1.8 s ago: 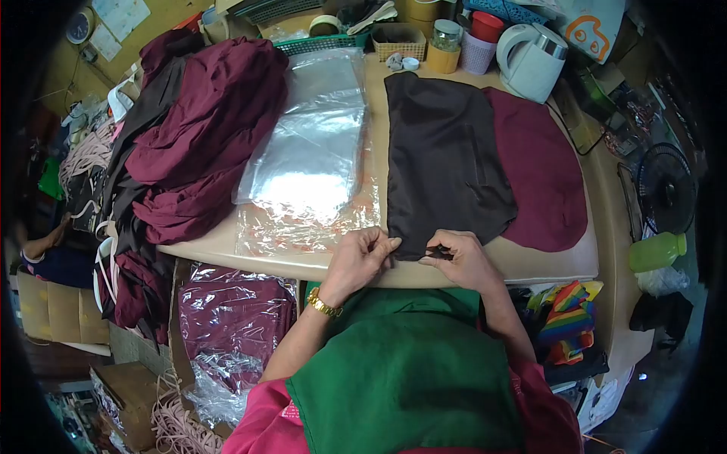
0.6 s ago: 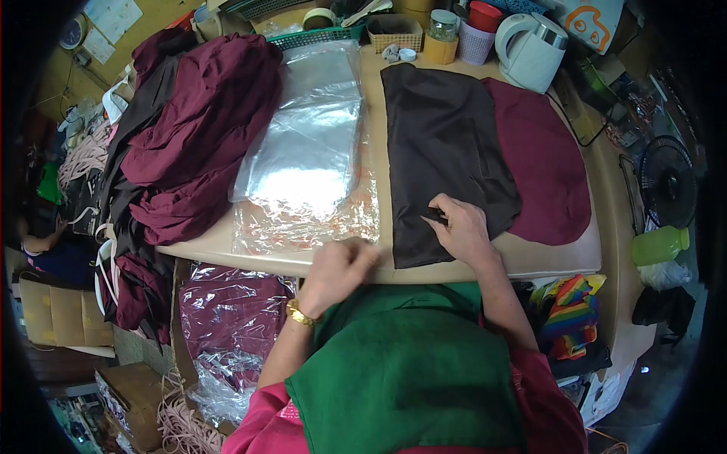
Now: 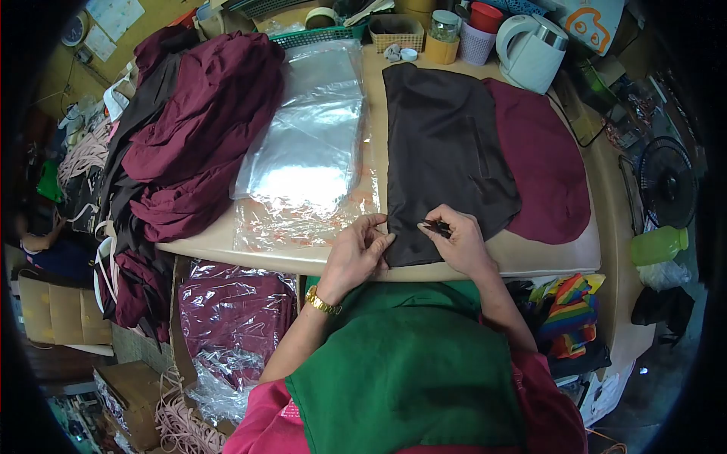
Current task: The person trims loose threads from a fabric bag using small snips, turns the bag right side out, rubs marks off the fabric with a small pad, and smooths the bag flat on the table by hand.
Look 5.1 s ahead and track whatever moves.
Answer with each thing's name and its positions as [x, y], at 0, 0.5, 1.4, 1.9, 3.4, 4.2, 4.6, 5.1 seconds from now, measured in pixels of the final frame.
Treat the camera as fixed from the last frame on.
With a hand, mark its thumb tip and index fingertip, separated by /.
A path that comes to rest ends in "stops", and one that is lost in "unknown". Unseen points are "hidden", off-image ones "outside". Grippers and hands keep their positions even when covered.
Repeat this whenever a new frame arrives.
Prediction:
small black thread snips: [436, 228] [436, 229] [443, 232] hidden [429, 260] [445, 245] [446, 242] [452, 231]
left hand: [390, 235]/[386, 228] [383, 234]/[382, 243] [404, 233]/[400, 241] [385, 226]/[390, 235] [404, 244]/[398, 224] [396, 226]/[403, 225] [388, 224]/[399, 224] [387, 221]/[397, 227]
right hand: [424, 227]/[430, 221] [426, 231]/[432, 219] [436, 233]/[441, 226] [426, 239]/[434, 219] [421, 247]/[428, 238] [427, 242]/[433, 241] [428, 241]/[433, 238] [429, 236]/[438, 218]

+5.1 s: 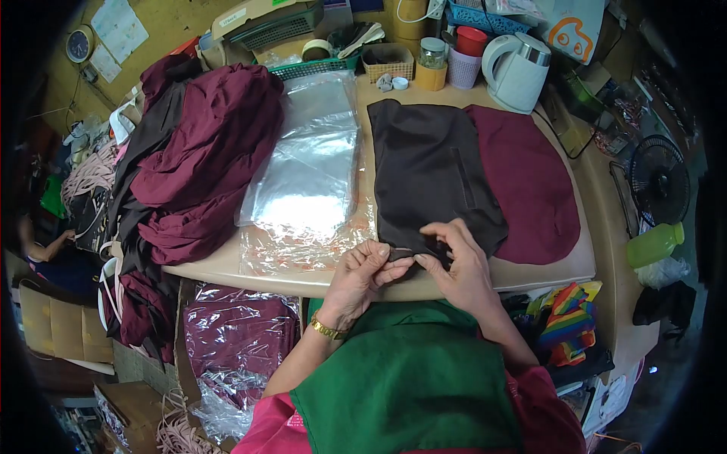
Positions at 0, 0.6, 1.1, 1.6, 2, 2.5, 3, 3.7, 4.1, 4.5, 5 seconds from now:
maroon fabric bag with dark lining: [469, 186] [469, 186] [469, 195] [472, 203] [423, 223] [417, 224] [420, 226] [356, 135] [339, 183] [367, 184] [376, 209]
small black thread snips: [438, 250] [411, 253] [474, 232] [477, 193] [478, 164] [399, 124] [423, 120] stops
left hand: [381, 245]/[391, 249] [392, 250]/[395, 257] [304, 236]/[322, 255] [383, 249]/[386, 210] [324, 272]/[317, 247] [326, 255]/[322, 239] [324, 256]/[320, 238] [154, 207]/[162, 180] [289, 300]/[273, 287] [432, 297]/[434, 286] [404, 245]/[412, 205]
right hand: [419, 257]/[427, 240] [421, 259]/[424, 255] [463, 234]/[469, 210] [430, 287]/[420, 271] [470, 172]/[466, 146] [385, 125]/[390, 121] [376, 199]/[387, 205] [448, 38]/[439, 18] [501, 181]/[495, 168] [431, 281]/[431, 263] [437, 238]/[421, 224]

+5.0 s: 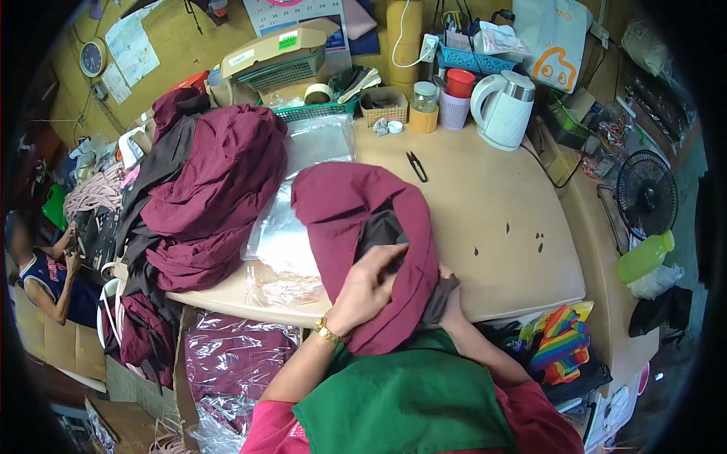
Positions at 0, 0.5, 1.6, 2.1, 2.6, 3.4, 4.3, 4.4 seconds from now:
maroon fabric bag with dark lining: [373, 247] [361, 249] [356, 259] [381, 227] [384, 217] [392, 221] [371, 220] [393, 222]
left hand: [398, 279]/[404, 243] [374, 293]/[389, 275] [386, 279]/[370, 263] [423, 292]/[429, 280] [430, 317]/[432, 319] [367, 270]/[336, 268] [413, 246]/[409, 242] [416, 238]/[413, 232]
right hand: [428, 272]/[414, 260] [420, 281]/[410, 260] [438, 288]/[429, 269] [390, 304]/[386, 278] [383, 228]/[388, 198] [435, 219]/[447, 192] [447, 310]/[450, 272] [486, 271]/[494, 242]

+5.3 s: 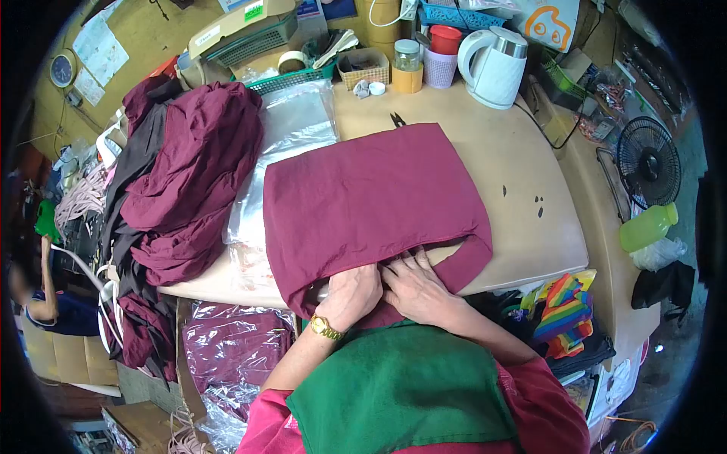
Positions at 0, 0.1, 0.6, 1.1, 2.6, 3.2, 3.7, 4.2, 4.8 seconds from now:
maroon fabric bag with dark lining: [375, 207] [376, 207] [384, 200] [405, 195] [405, 189] [385, 191] [383, 197] [372, 192] [379, 195]
left hand: [372, 271]/[373, 252] [374, 265]/[375, 250] [393, 219]/[388, 210] [338, 272]/[321, 252] [368, 276]/[353, 274] [310, 254]/[301, 251] [342, 269]/[329, 272] [396, 244]/[386, 244] [396, 241]/[378, 255]
right hand: [383, 293]/[381, 263] [381, 296]/[377, 262] [383, 310]/[374, 264] [435, 221]/[445, 208] [382, 263]/[394, 265] [478, 216]/[490, 208] [433, 241]/[436, 248] [420, 272]/[426, 270] [421, 268]/[408, 292]

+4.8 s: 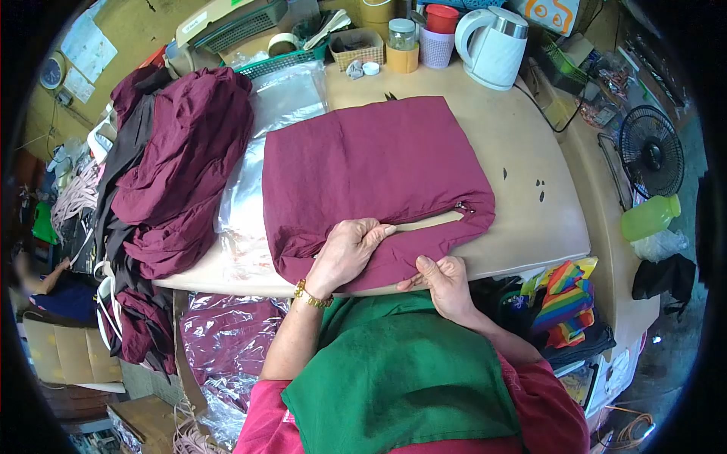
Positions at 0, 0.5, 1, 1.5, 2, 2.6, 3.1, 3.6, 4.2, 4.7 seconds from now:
maroon fabric bag with dark lining: [373, 177] [374, 180] [376, 179] [383, 182] [389, 180] [377, 171] [371, 172] [373, 168] [381, 167] [391, 173]
left hand: [391, 226]/[373, 240] [397, 240]/[381, 250] [397, 225]/[383, 244] [392, 264]/[372, 269] [430, 244]/[415, 242] [456, 203]/[441, 203] [441, 218]/[408, 220] [397, 259]/[380, 251] [389, 263]/[371, 269] [393, 279]/[376, 269]
right hand: [419, 255]/[404, 279] [418, 254]/[404, 278] [419, 249]/[407, 260] [445, 242]/[422, 241] [460, 232]/[439, 226] [448, 242]/[446, 221] [452, 222]/[442, 218] [461, 190]/[458, 189] [468, 183]/[455, 180] [438, 195]/[460, 215]

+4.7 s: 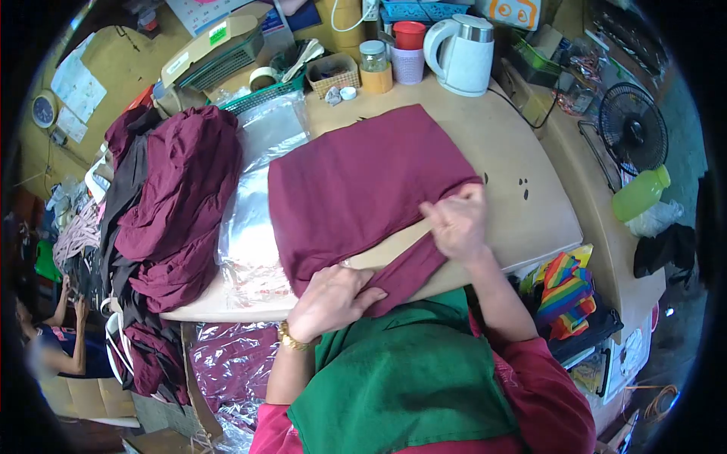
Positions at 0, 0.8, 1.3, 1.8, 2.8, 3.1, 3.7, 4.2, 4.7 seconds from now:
maroon fabric bag with dark lining: [370, 193] [375, 166] [384, 164] [372, 218] [354, 213] [350, 215] [276, 56] [360, 202] [358, 211]
left hand: [383, 291]/[367, 284] [306, 242]/[321, 238] [339, 241]/[345, 245] [289, 289]/[289, 293] [251, 217]/[257, 215] [254, 214]/[259, 216] [147, 193]/[153, 185] [298, 261]/[276, 233] [274, 243]/[271, 235]
right hand: [417, 208]/[440, 224] [393, 220]/[429, 227] [358, 232]/[372, 217] [470, 189]/[468, 190] [371, 128]/[364, 109] [367, 144]/[367, 140] [484, 10]/[491, 13] [465, 210]/[470, 203] [443, 187]/[440, 191]

